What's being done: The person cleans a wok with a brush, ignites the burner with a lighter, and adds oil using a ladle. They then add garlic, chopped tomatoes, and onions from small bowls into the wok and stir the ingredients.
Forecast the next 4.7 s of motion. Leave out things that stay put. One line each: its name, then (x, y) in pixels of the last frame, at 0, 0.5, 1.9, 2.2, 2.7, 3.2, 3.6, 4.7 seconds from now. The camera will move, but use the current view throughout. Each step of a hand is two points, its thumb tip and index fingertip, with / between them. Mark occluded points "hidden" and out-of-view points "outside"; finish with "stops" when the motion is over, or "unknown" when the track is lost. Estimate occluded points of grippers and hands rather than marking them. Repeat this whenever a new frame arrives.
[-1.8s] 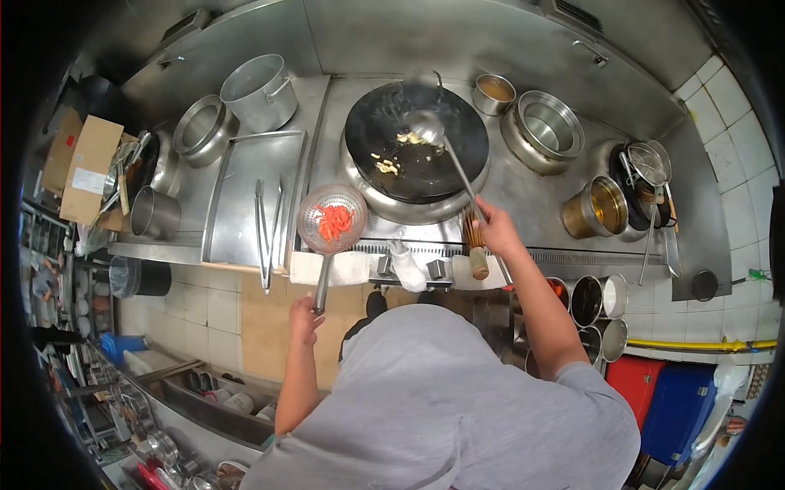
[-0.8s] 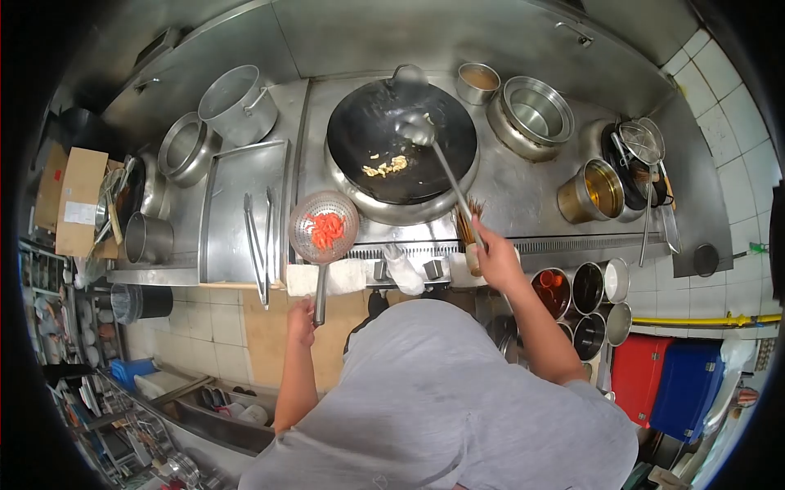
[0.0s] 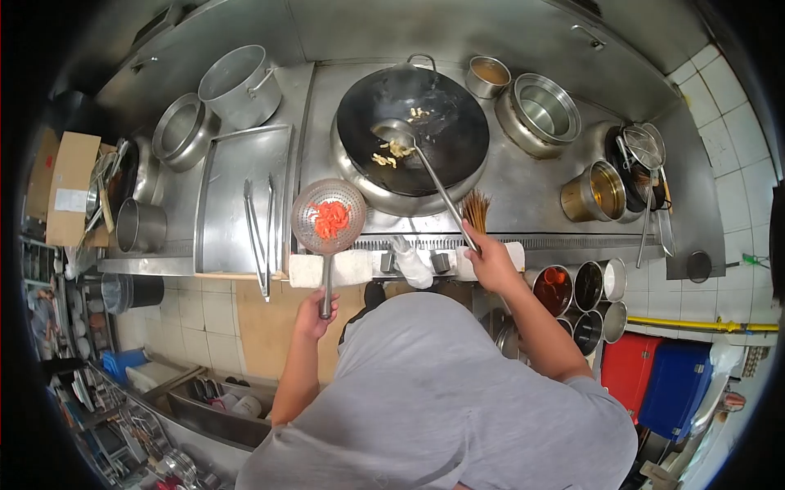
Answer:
long steel ladle: (424, 164) (440, 147) (452, 139) (423, 178) (457, 156) (468, 151) (449, 173) (474, 155)
perforated steel skimmer: (329, 220) (330, 220) (310, 199) (304, 189) (387, 114) (373, 96) (304, 185) (324, 220)
left hand: (321, 287)/(329, 291) (323, 287)/(329, 290) (314, 284)/(314, 286) (312, 276)/(311, 278) (363, 194)/(347, 172) (346, 194)/(325, 166) (332, 273)/(325, 265) (386, 242)/(381, 226)
right hand: (469, 249)/(467, 219) (465, 216)/(464, 188) (466, 209)/(469, 182) (476, 262)/(471, 233) (457, 213)/(465, 187) (479, 224)/(483, 192) (495, 264)/(490, 228) (484, 234)/(488, 207)

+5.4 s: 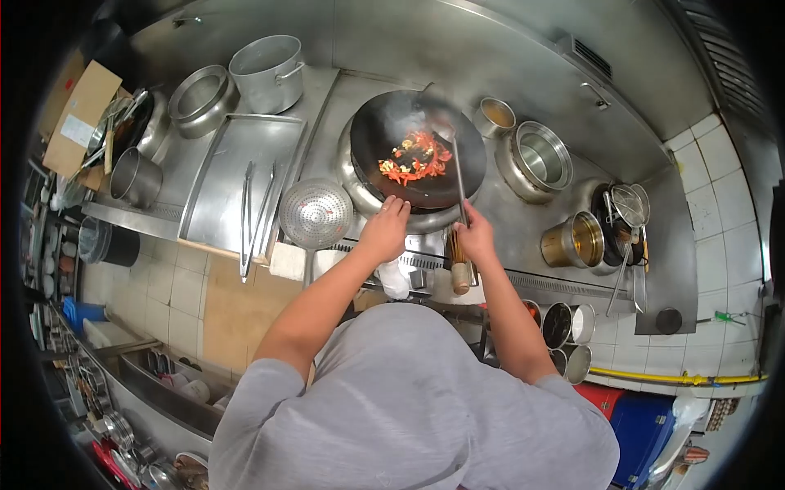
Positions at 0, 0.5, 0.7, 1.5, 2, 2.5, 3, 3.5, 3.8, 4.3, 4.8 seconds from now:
long steel ladle: (457, 165) (454, 199) (472, 176) (448, 171) (445, 220) (494, 214) (597, 285) (597, 286) (585, 266) (544, 203) (575, 225)
black wok: (418, 151) (419, 150) (420, 149) (424, 149) (438, 150) (436, 153) (436, 156) (431, 154) (428, 152) (420, 150) (419, 150)
left hand: (399, 229)/(405, 204) (402, 233)/(408, 202) (404, 231)/(407, 203) (403, 232)/(407, 203) (413, 232)/(413, 207) (423, 211)/(411, 213) stops
right hand: (456, 227)/(464, 204) (479, 273)/(482, 246) (465, 245)/(473, 223) (454, 232)/(459, 206) (481, 303)/(480, 276) (494, 299)/(504, 272) (569, 314)/(582, 306) (576, 316)/(586, 309) (572, 327)/(579, 307) (546, 263)/(546, 245) (549, 302)/(566, 279)

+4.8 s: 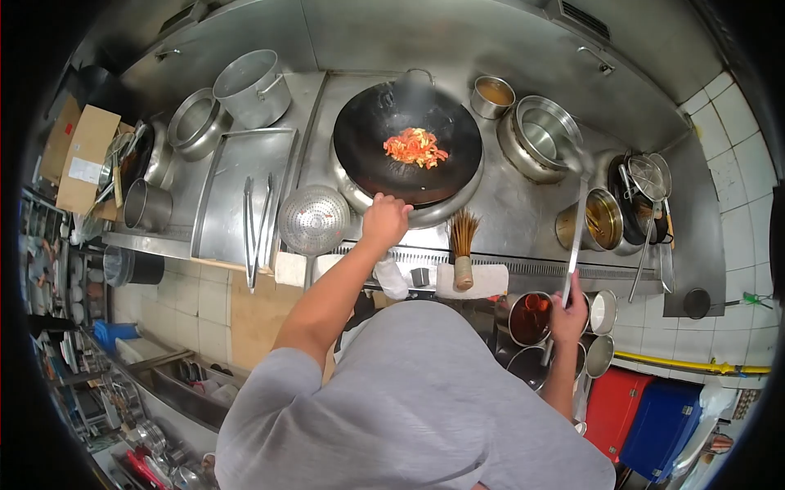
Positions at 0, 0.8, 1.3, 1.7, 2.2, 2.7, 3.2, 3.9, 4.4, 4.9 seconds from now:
long steel ladle: (580, 208) (443, 173) (423, 178) (414, 212) (438, 172) (472, 180) (479, 177) (446, 165) (408, 171) (419, 214)
small steel onion bowl: hidden outside outside outside (238, 415) (344, 160) (412, 131) (249, 314) outside hidden
left hand: (410, 209)/(400, 213) (336, 358)/(330, 348) (307, 456)/(309, 452) outside (247, 438)/(253, 444) (322, 182)/(313, 188) (389, 149)/(391, 142) (257, 337)/(256, 344) outside (245, 397)/(246, 392)
right hand: (555, 297)/(573, 271) (483, 237)/(476, 208) (451, 230)/(446, 204) (433, 242)/(432, 215) (454, 221)/(455, 197) (502, 262)/(499, 234) (510, 264)/(507, 234) (464, 231)/(464, 207) (435, 212)/(430, 185) (453, 264)/(447, 235)

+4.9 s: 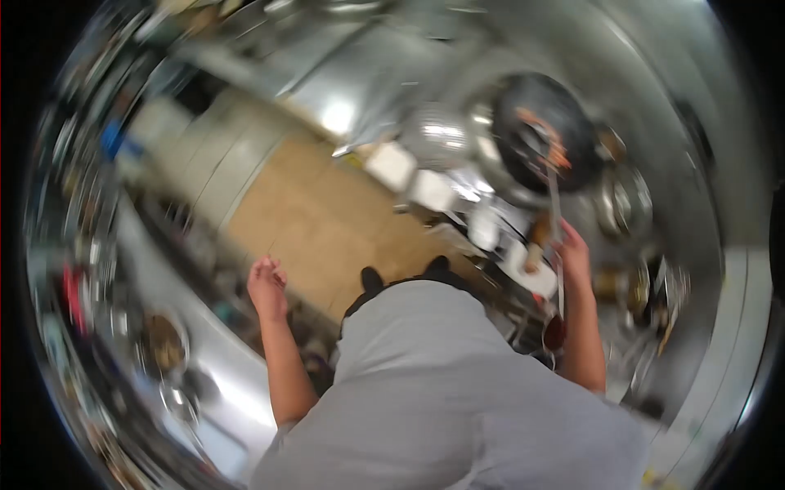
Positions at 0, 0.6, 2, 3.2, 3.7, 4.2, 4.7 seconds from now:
long steel ladle: (552, 190) (584, 202) (554, 154) (583, 163) (561, 191) (562, 168) (584, 159)
left hand: (264, 264)/(266, 259) (535, 187)/(533, 180) (541, 181)/(534, 181) stops
right hand: (556, 243)/(561, 219) (583, 283)/(589, 258) (558, 224)/(563, 203) (562, 201)/(572, 188) (567, 267)/(574, 242) (556, 221)/(564, 203) (563, 200)/(573, 188)

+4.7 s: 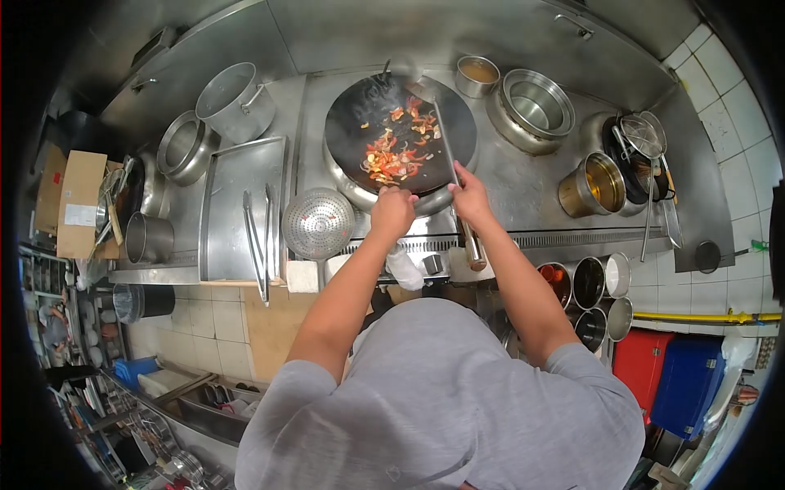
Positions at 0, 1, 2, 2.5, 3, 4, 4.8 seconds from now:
long steel ladle: (443, 132) (443, 157) (408, 174) (422, 148) (451, 161) (421, 162) (433, 158)
black wok: (400, 134) (401, 150) (400, 135) stops
left hand: (415, 198)/(408, 202) (413, 229)/(409, 229) (409, 200)/(404, 204) (408, 200)/(405, 202) (409, 200)/(405, 202) (408, 200)/(404, 201) (409, 235)/(404, 217)
right hand: (452, 189)/(455, 168) (483, 253)/(479, 219) (453, 247)/(449, 220) (451, 203)/(452, 177) (476, 229)/(476, 204) (467, 233)/(460, 206) (463, 229)/(463, 205)

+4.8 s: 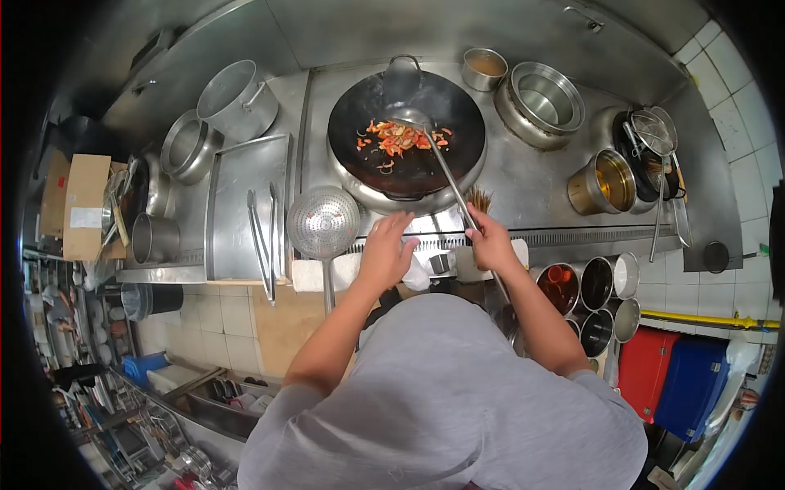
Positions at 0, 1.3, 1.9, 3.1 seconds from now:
long steel ladle: (439, 157) (408, 185) (399, 189) (490, 171)
left hand: (414, 238)/(409, 220) (312, 292)/(312, 307) (312, 282)/(312, 281) (404, 273)/(398, 270)
right hand: (469, 230)/(470, 205) (461, 270)/(457, 237) (418, 264)/(420, 234) (536, 251)/(529, 221)

